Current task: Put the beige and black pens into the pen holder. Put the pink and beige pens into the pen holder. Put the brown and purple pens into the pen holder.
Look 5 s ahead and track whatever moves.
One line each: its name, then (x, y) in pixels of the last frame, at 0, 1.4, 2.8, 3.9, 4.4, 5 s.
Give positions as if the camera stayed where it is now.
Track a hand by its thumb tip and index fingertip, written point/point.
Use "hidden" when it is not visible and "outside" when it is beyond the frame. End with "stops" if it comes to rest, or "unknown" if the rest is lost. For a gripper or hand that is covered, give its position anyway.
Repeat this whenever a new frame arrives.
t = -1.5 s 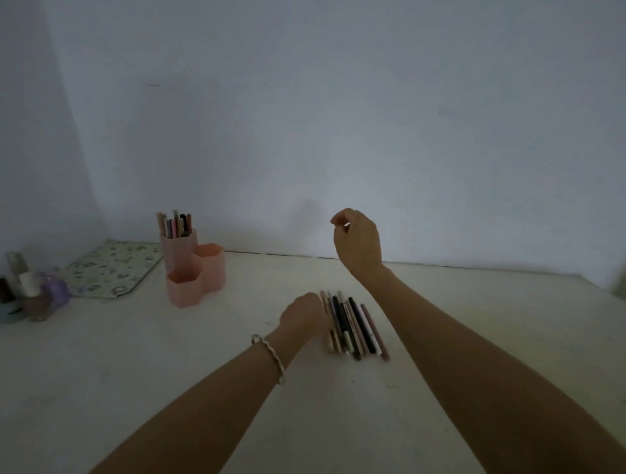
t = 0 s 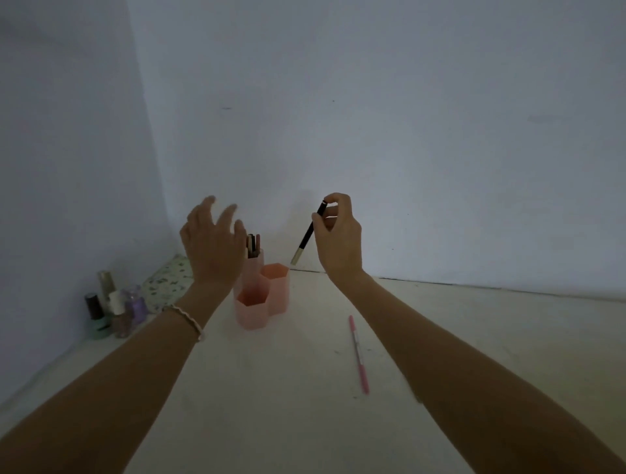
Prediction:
pink pen: (359, 354) (350, 329) (265, 258) stops
beige-gold pen: (405, 358) (405, 358) (297, 240) (291, 259) stops
reddish-brown pen: hidden (406, 359) hidden (405, 360) (344, 280) (271, 234)
purple and white pen: hidden (408, 352) (408, 352) (408, 352) (408, 352) (343, 270)
left hand: (234, 224)/(232, 213) (354, 318)/(343, 302) (252, 213)/(255, 190) (406, 344)/(382, 333) (352, 270)/(347, 239) (270, 224)/(268, 205)
right hand: (317, 214)/(324, 203) (402, 284)/(391, 286) (332, 206)/(332, 204) (428, 261)/(415, 253) (402, 304)/(400, 302) (364, 230)/(358, 227)

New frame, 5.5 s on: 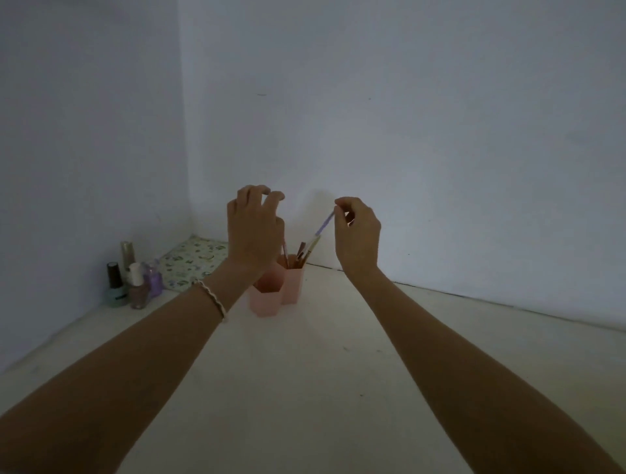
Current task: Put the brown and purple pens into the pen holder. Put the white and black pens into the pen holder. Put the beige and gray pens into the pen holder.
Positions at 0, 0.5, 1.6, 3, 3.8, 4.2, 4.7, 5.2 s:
purple and white pen: (319, 232) hidden (311, 255) (311, 255) (311, 255) (311, 255) (311, 255) hidden
white marker pen: (429, 373) (429, 373) (398, 271) hidden hidden hidden hidden hidden
light beige pen: (443, 376) (443, 376) (443, 376) (443, 376) (443, 376) (439, 384) (369, 301) (322, 269)
thin gray pen: hidden hidden (429, 359) (429, 359) (429, 359) (429, 359) (429, 359) (381, 310)
left hand: (266, 218)/(277, 197) (340, 261)/(347, 256) (395, 283)/(392, 245) (289, 225)/(297, 200) (417, 345)/(409, 334) (425, 358)/(407, 338) (373, 293)/(370, 251) (319, 243)/(314, 195)
right hand: (341, 207)/(335, 203) (386, 220)/(379, 209) (427, 339)/(446, 341) (301, 246)/(303, 235) (459, 265)/(449, 251) (450, 277)/(438, 269) (432, 301)/(429, 293) (386, 279)/(378, 286)

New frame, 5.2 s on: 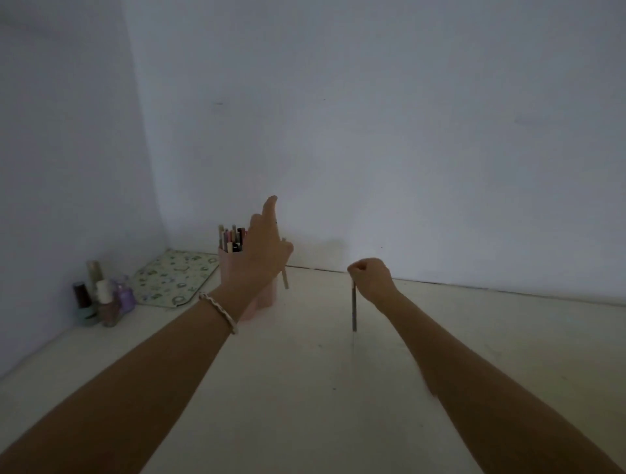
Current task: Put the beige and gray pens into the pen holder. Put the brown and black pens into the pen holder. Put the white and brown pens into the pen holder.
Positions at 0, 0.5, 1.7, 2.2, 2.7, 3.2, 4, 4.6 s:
thin gray pen: (354, 304) (314, 245) (278, 251) (278, 251) (278, 251) (278, 251) hidden hidden
light brown pen: hidden hidden (414, 362) (375, 335) (337, 308) (262, 221) hidden hidden
black pen: (425, 356) (425, 356) (425, 356) (425, 356) (422, 359) (341, 268) (265, 258) (268, 257)
left hand: (285, 244)/(275, 198) (256, 234)/(262, 216) (408, 338)/(406, 335) (379, 327)/(366, 307) (344, 299)/(339, 269) (263, 223)/(263, 205) (242, 237)/(249, 218) (406, 300)/(415, 289)
right hand: (356, 273)/(349, 281) (342, 210)/(337, 201) (444, 253)/(435, 236) (419, 278)/(411, 279) (405, 327)/(418, 324) (370, 239)/(371, 236) (275, 247)/(274, 242) (439, 254)/(427, 246)

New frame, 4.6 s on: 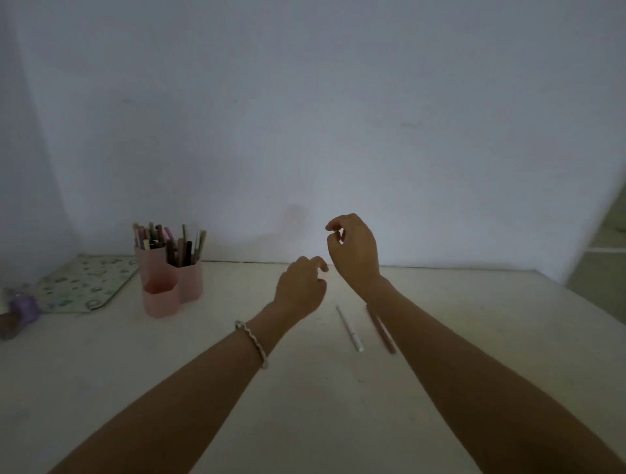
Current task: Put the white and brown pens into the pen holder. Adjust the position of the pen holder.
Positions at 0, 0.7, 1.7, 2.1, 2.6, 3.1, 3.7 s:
pink pen holder: (167, 281) (167, 281) (167, 281) (167, 281) (167, 281) (157, 265) (159, 253)
pink pen: (171, 239) (171, 239) (171, 239) (171, 239) (171, 239) (170, 234) (169, 225)
slim white pen: (350, 328) hidden (166, 220) hidden hidden hidden hidden
mauve-brown pen: (381, 329) (381, 329) (205, 232) (182, 221) hidden hidden hidden
left hand: (315, 279)/(324, 269) (317, 321)/(318, 312) (177, 232)/(158, 186) (151, 222)/(154, 197) (148, 240)/(126, 204) (164, 281)/(133, 243) (162, 268)/(137, 237)
right hand: (338, 236)/(328, 231) (372, 265)/(364, 262) (225, 225)/(227, 199) (209, 216)/(212, 193) (184, 251)/(197, 217) (154, 291)/(198, 257) (156, 279)/(194, 246)

